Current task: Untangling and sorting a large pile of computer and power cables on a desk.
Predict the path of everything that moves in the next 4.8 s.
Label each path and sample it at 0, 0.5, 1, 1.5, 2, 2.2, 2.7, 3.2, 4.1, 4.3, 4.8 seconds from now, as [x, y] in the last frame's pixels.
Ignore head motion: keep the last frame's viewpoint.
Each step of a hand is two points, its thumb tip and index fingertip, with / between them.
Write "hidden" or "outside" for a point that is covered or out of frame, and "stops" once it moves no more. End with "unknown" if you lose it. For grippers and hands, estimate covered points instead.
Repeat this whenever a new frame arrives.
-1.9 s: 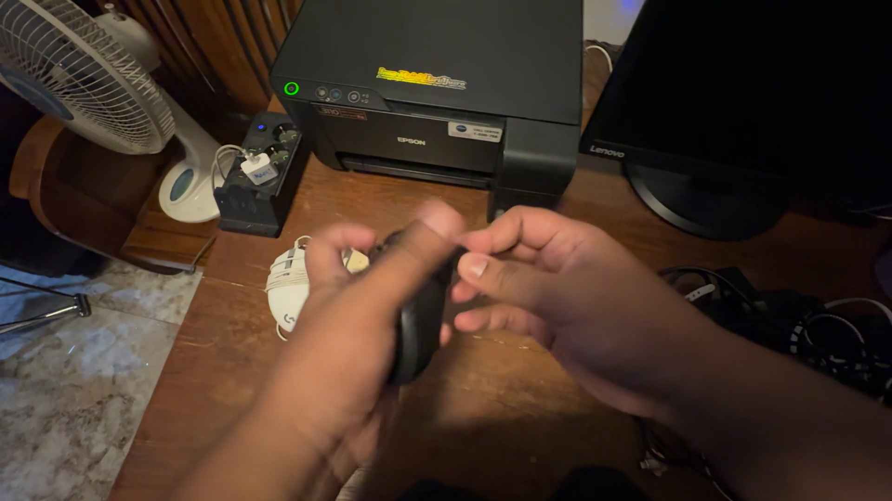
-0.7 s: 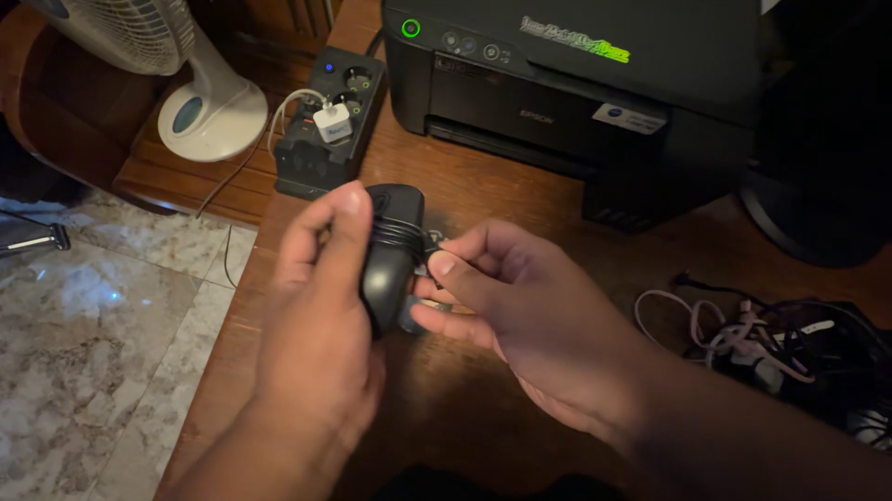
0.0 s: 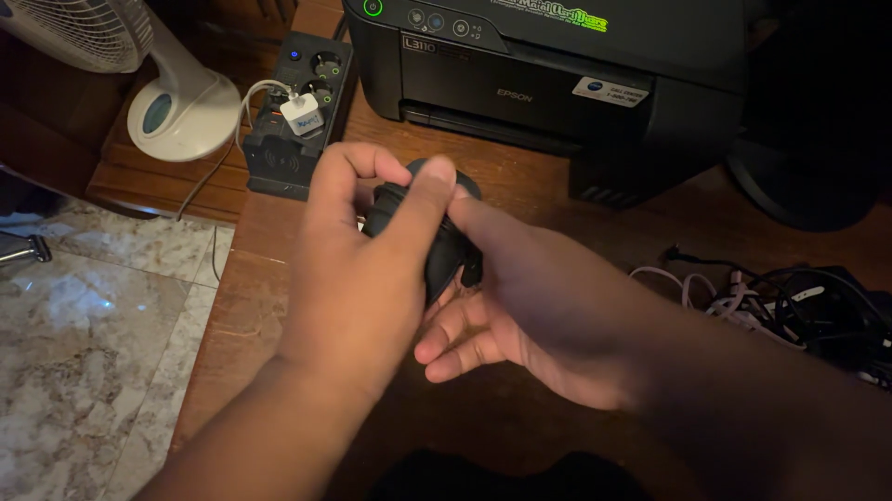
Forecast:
black wired mouse: [435, 234] [435, 240] [400, 266] [267, 244] [265, 238] [289, 251] [277, 270] [272, 276] [285, 272] stops
left hand: [440, 178]/[408, 174] [385, 186]/[382, 215] [416, 215]/[413, 228] [300, 252]/[259, 230] [282, 230]/[252, 231] [291, 235]/[267, 242] [241, 249]/[228, 266] [241, 285]/[241, 282] [248, 310]/[233, 290] [312, 315]/[291, 298] [595, 354]/[593, 229]
right hand: [460, 200]/[413, 282] [440, 228]/[480, 343] [421, 246]/[410, 280] [426, 321]/[448, 294] [440, 307]/[451, 310] [451, 297]/[477, 298] [443, 309]/[472, 293] [447, 324]/[474, 299] [499, 376]/[516, 344] [524, 355]/[540, 310] [646, 386]/[663, 280]

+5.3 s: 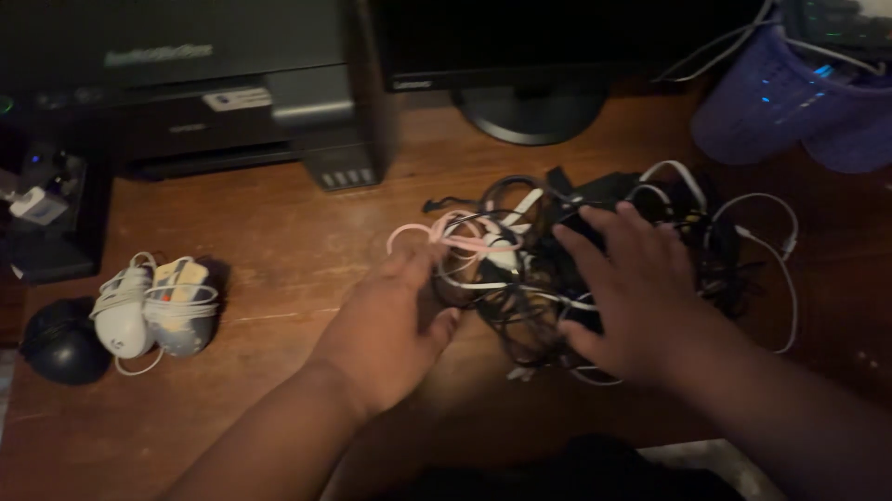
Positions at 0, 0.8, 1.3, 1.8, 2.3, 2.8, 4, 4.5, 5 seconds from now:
tangled pile of cables and adapters: [571, 271] [598, 268] [621, 283] [588, 299] [579, 299] [614, 310] [600, 299] [559, 317] [581, 311]
left hand: [450, 314]/[444, 241] [562, 331]/[553, 276] [570, 344]/[569, 324] [394, 281]/[398, 282] [401, 294]/[405, 299] [579, 391]/[579, 314] [571, 354]/[585, 274] [522, 427]/[512, 342] [471, 359]/[454, 340]
right hand: [566, 328]/[561, 224] [672, 348]/[626, 281] [664, 325]/[672, 303] [695, 301]/[689, 278] [693, 331]/[687, 312] [653, 393]/[606, 334] [707, 219]/[669, 215] [628, 341]/[610, 317] [707, 319]/[689, 296]

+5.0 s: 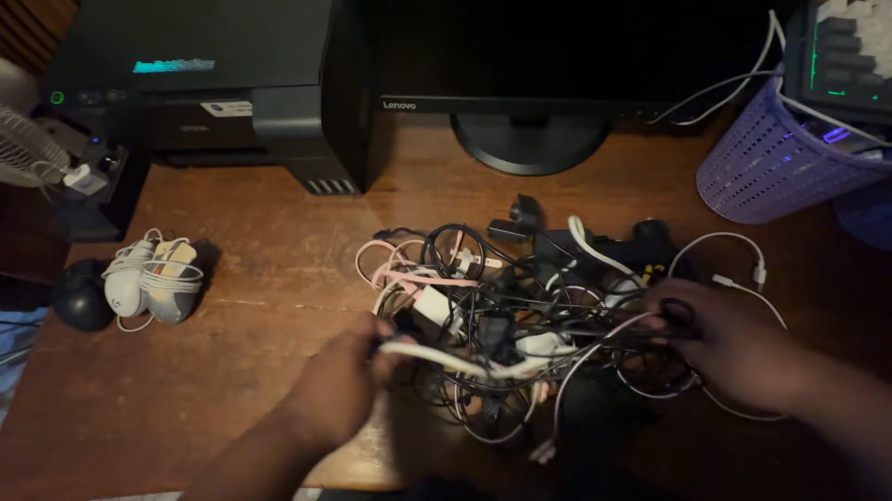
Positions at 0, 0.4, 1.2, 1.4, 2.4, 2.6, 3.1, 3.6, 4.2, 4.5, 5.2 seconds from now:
tangled pile of cables and adapters: [523, 323] [527, 322] [510, 307] [508, 312] [487, 334] [475, 334] [480, 326] [473, 321] [493, 298] [483, 313] [474, 306]
left hand: [398, 354]/[390, 335] [329, 304]/[331, 321] [502, 417]/[525, 382] [498, 441]/[507, 379] [487, 339]/[466, 284] [448, 337]/[445, 303] [374, 317]/[379, 287] [449, 310]/[433, 291] [491, 316]/[470, 234] [418, 302]/[432, 281] [517, 395]/[467, 331]
right hand: [667, 349]/[649, 322] [740, 315]/[720, 293] [554, 353]/[519, 298] [570, 398]/[540, 305] [503, 349]/[484, 306] [503, 352]/[481, 308] [591, 277]/[597, 269] [517, 340]/[488, 285] [530, 383]/[511, 327] [545, 387]/[509, 317] [498, 331]/[504, 332]

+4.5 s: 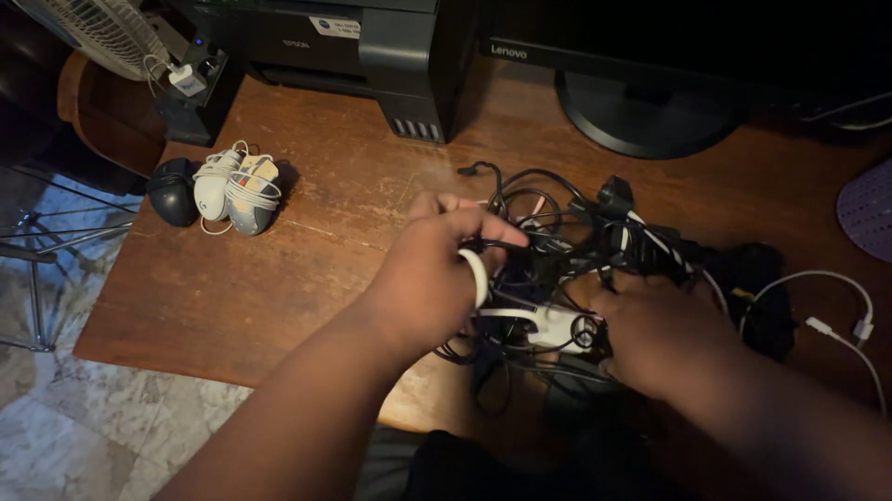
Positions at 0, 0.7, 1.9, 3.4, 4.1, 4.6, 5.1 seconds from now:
tangled pile of cables and adapters: [557, 285] [551, 275] [583, 287] [609, 296] [584, 280] [565, 283] [560, 279]
left hand: [497, 259]/[516, 240] [582, 376]/[534, 300] [501, 209]/[512, 228] [619, 238]/[615, 207] [537, 328]/[549, 277] [487, 249]/[498, 235] [603, 359]/[580, 251]
right hand: [604, 374]/[578, 295] [573, 307]/[577, 309] [674, 252]/[659, 237] [639, 297]/[626, 299] [607, 312]/[566, 275] [630, 347]/[591, 277] [575, 301]/[574, 265]

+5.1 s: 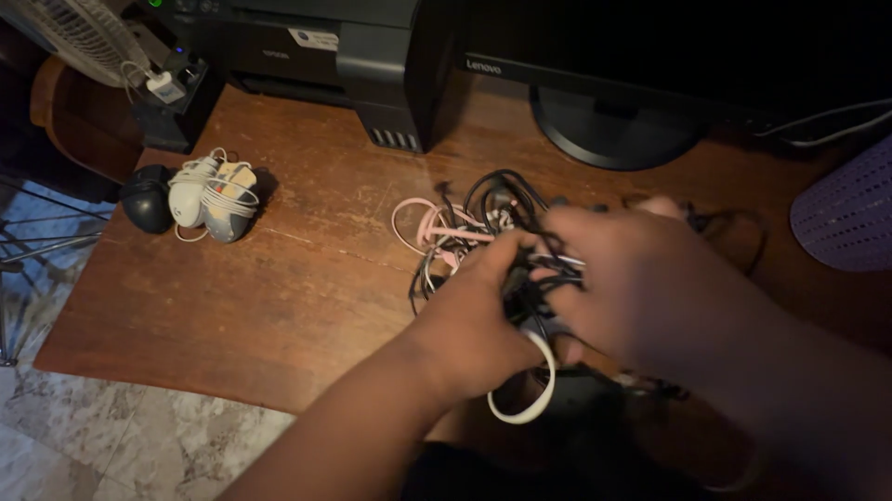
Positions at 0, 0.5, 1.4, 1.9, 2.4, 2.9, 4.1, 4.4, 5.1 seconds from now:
tangled pile of cables and adapters: [530, 278] [523, 273] [512, 277] [526, 263] [555, 261] [576, 268] [540, 278] [544, 274] [532, 262]
left hand: [572, 355]/[549, 250] [433, 231]/[466, 254] [385, 265]/[391, 225] [529, 382]/[512, 271] [506, 291]/[495, 268] [563, 284]/[527, 272] [519, 295]/[506, 244] [441, 254]/[446, 237] [562, 363]/[553, 266]
right hand: [544, 299]/[542, 264] [558, 255]/[554, 191] [572, 341]/[560, 316] [597, 268]/[572, 288] [670, 256]/[642, 260] [644, 308]/[634, 263] [579, 275]/[576, 242] [644, 231]/[654, 213] [550, 247]/[551, 233]

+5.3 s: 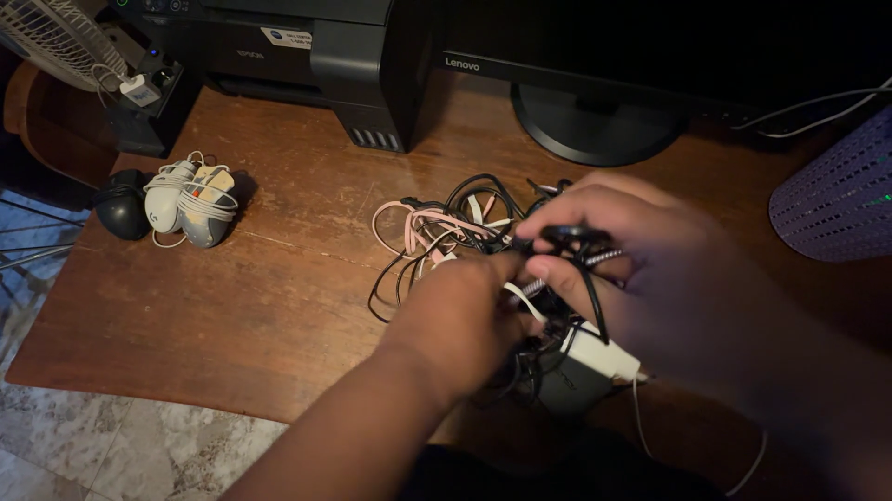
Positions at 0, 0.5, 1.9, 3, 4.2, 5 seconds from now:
tangled pile of cables and adapters: [516, 271] [569, 275] [534, 284] [541, 272] [555, 292] [554, 296]
left hand: [533, 327]/[527, 283] [539, 253]/[534, 245] [445, 260]/[444, 230] [493, 361]/[506, 308] [534, 300]/[536, 236] [506, 319]/[504, 315]
right hand: [536, 269]/[531, 235] [655, 193]/[629, 127] [616, 342]/[614, 310] [626, 274]/[594, 268] [561, 305]/[538, 234] [573, 303]/[570, 293]

